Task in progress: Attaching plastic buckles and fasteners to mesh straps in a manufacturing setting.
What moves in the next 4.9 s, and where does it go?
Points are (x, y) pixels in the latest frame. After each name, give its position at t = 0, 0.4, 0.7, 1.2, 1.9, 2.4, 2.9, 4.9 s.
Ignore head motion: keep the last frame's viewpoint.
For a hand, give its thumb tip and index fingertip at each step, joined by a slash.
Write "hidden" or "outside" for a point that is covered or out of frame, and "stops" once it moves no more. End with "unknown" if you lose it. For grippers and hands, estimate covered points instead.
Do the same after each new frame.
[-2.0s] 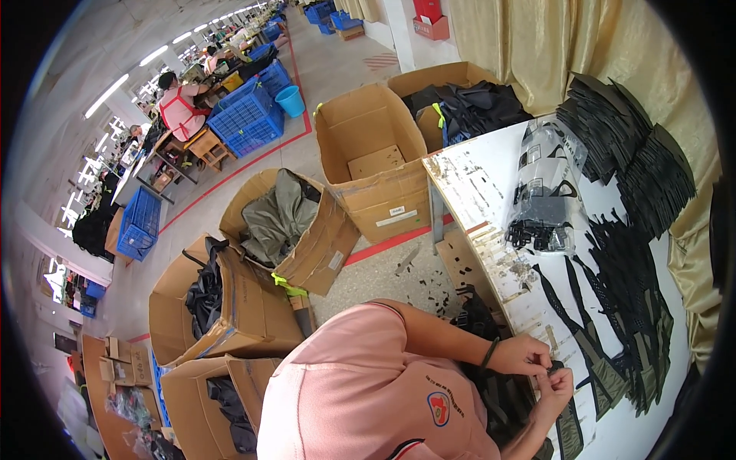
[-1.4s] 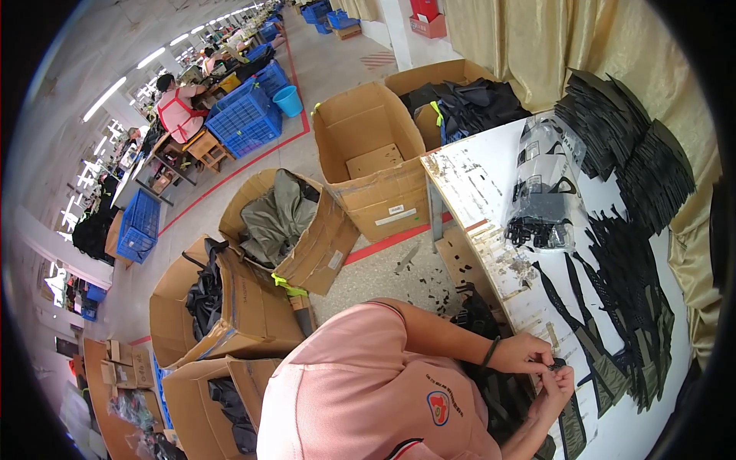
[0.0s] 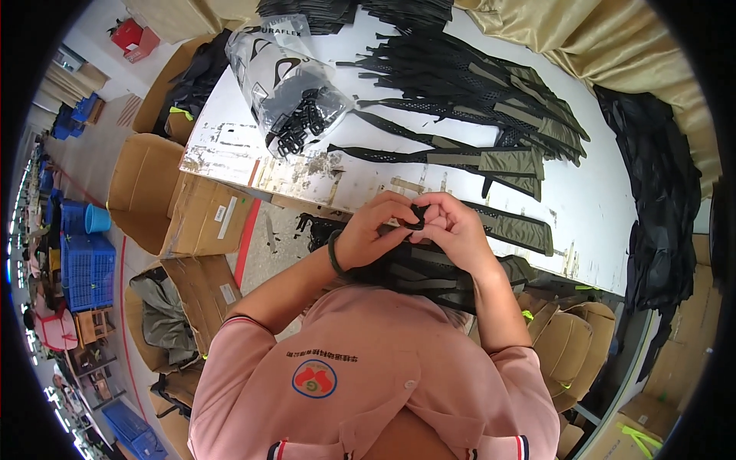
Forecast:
black and olive mesh strap: (481, 215) (488, 223) (491, 226) (489, 234) (425, 255) hidden hidden hidden
black and olive mesh strap: (446, 158) (446, 158) (446, 158) (446, 158) (446, 158) (445, 183) (467, 208) (458, 213)
black plastic buckle: (416, 219) (414, 221) (418, 224) (414, 213) (313, 220) hidden hidden hidden
left hand: (410, 237)/(412, 222) (402, 237)/(414, 231) (407, 241)/(416, 232) (393, 204)/(406, 207) (320, 223)/(306, 222) (382, 182)/(384, 174) (369, 195)/(368, 199) (378, 182)/(390, 188)
right hand: (422, 231)/(418, 207) (424, 223)/(420, 215) (426, 205)/(424, 207) (421, 195)/(416, 190) (457, 207)/(453, 201) (446, 185)/(455, 176) (412, 202)/(411, 177) (393, 192)/(393, 187)

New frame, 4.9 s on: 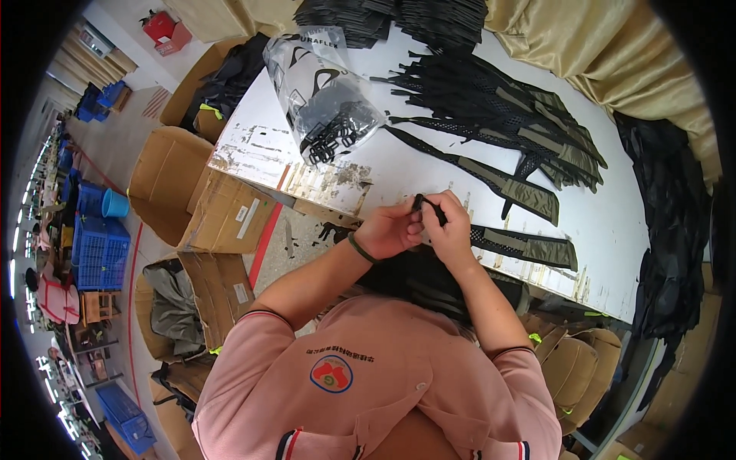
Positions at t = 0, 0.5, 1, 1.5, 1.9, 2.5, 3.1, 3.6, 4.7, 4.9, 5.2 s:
black and olive mesh strap: (483, 237) (507, 261) (501, 257) (493, 227) (496, 226) (496, 227) (445, 274) hidden hidden hidden hidden
black and olive mesh strap: (480, 171) (480, 171) (480, 171) (480, 171) (480, 171) (480, 171) (481, 172) (478, 205) (483, 235) stops
black plastic buckle: (417, 205) (430, 219) (441, 219) (431, 215) (437, 217) (433, 234) (355, 249) hidden hidden hidden hidden
black plastic buckle: hidden hidden hidden hidden hidden hidden hidden hidden (332, 155) (328, 159) (354, 168)
left hand: (408, 202)/(419, 209) (427, 205)/(425, 216) (441, 206)/(436, 206) (427, 206)/(420, 206) (434, 230)/(430, 218) (427, 242)/(432, 235) (367, 256)/(367, 242) (422, 199)/(429, 190) (348, 167)/(340, 155) (331, 171)/(326, 155) (358, 173)/(356, 160)
right hand: (422, 212)/(423, 208) (438, 224)/(438, 214) (453, 223)/(454, 220) (429, 227)/(443, 216) (437, 228)/(451, 219) (441, 229)/(437, 234) (489, 185)/(489, 167) (477, 221)/(488, 208) (410, 217)/(410, 214) (410, 214)/(410, 212) (413, 211)/(412, 209)

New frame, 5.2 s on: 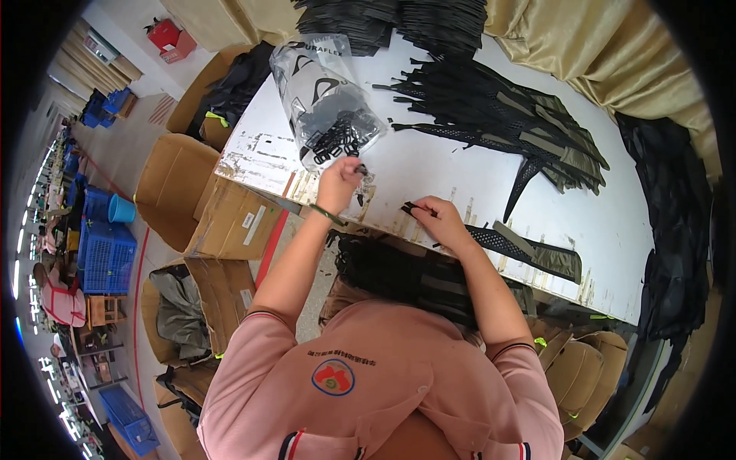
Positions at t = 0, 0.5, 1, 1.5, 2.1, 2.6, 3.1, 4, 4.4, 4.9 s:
black and olive mesh strap: (490, 238) (498, 244) (500, 245) (500, 247) (503, 247) (503, 247) (503, 246) (506, 256) (509, 257) (524, 265)
black plastic buckle: (360, 170) (418, 210) (422, 217) (425, 215) (429, 223) (430, 223) (436, 222) (451, 215) (454, 216) (451, 229)
left hand: (363, 176)/(362, 163) (410, 200)/(414, 207) (415, 204)/(420, 210) (417, 205)/(424, 212) (424, 210)/(429, 213) (424, 214)/(426, 217) (434, 213)/(435, 215) (450, 231)/(446, 226) (453, 243)/(448, 234) (449, 248)/(450, 243)
right hand: (417, 213)/(417, 212) (431, 218)/(426, 215) (430, 227)/(428, 228) (434, 225)/(430, 225) (439, 232)/(439, 233) (439, 233)/(440, 226) (444, 229)/(443, 223) (451, 230)/(465, 220) (455, 232)/(467, 222) (462, 222)/(460, 224)

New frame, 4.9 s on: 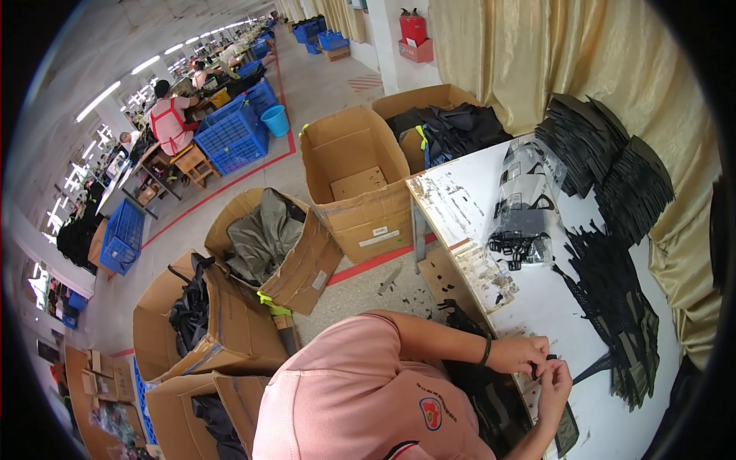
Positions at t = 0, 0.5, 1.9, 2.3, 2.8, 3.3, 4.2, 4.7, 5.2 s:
black and olive mesh strap: (566, 420) (494, 393) hidden hidden hidden hidden hidden hidden hidden
black and olive mesh strap: hidden hidden hidden hidden hidden (582, 397) (546, 380) (544, 387) (541, 381)
pile of mesh straps: (615, 310) (615, 310) (603, 343) (602, 329) (608, 312) (609, 323) stops
left hand: (529, 376)/(534, 373) (471, 348)/(469, 342) (559, 345)/(599, 329) (511, 396)/(541, 388) (553, 365)/(570, 353) (590, 352)/(602, 346) (506, 314)/(503, 314) (507, 319)/(509, 317) (522, 308)/(514, 305)
right hand: (549, 365)/(547, 365) (488, 423)/(492, 416) (589, 371)/(610, 369) (580, 380)/(600, 369) (608, 366)/(615, 359) (616, 399)/(627, 387) (540, 381)/(559, 366) (519, 339)/(517, 338) (514, 322)/(514, 319)

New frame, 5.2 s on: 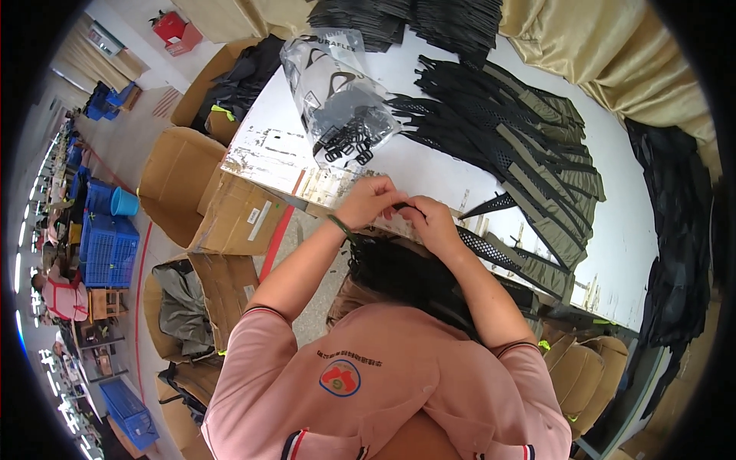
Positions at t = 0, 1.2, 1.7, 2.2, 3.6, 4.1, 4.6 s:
black and olive mesh strap: (483, 247) (512, 266) (517, 267) (518, 271) (501, 277) (514, 280) (521, 282)
black plastic buckle: hidden (430, 221) (434, 229) (435, 230) (447, 231) (458, 225) (467, 223)
left hand: (402, 197)/(392, 200) (426, 211)/(433, 218) (430, 216)/(434, 223) (431, 222)/(437, 229) (448, 221)/(441, 228) (460, 214)/(454, 215) (466, 226)/(457, 224)
right hand: (406, 215)/(405, 212) (440, 230)/(436, 226) (446, 237)/(444, 232) (447, 238)/(446, 232) (454, 239)/(454, 229) (466, 230)/(466, 226) (463, 230)/(477, 225)

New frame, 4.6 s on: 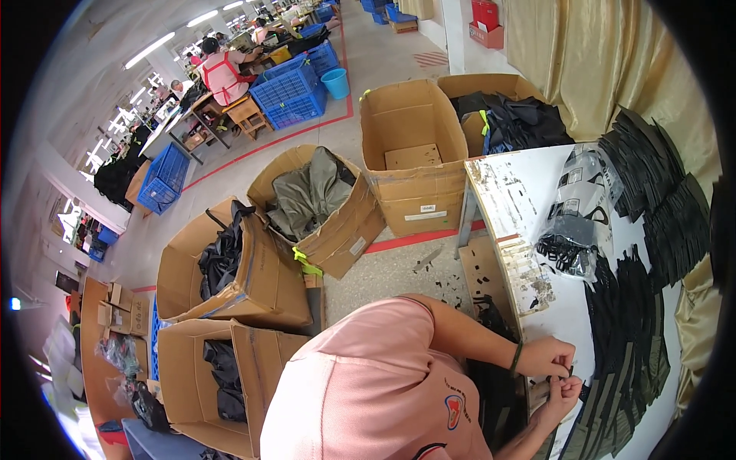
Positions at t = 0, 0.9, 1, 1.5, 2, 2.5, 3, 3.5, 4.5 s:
black and olive mesh strap: (546, 442) (545, 450) (546, 448) (546, 448) (551, 445) (556, 441) (561, 437) (562, 442) hidden
black plastic buckle: (565, 375) (568, 379) (568, 379) (567, 381) (562, 383) (553, 384) (543, 385) (539, 389) hidden
left hand: (565, 375)/(562, 370) (558, 387)/(559, 378) (562, 385)/(562, 377) (553, 393)/(554, 383) (555, 394)/(561, 385) (560, 391)/(567, 396) (538, 384)/(545, 385) (534, 386)/(541, 388) (545, 381)/(541, 385)
right hand: (557, 376)/(566, 383) (559, 386)/(567, 390) (560, 387)/(567, 391) (557, 388)/(565, 392) (567, 389)/(572, 383) (573, 393)/(575, 385) (548, 391)/(548, 388) (546, 394)/(546, 390) (578, 417)/(582, 415)

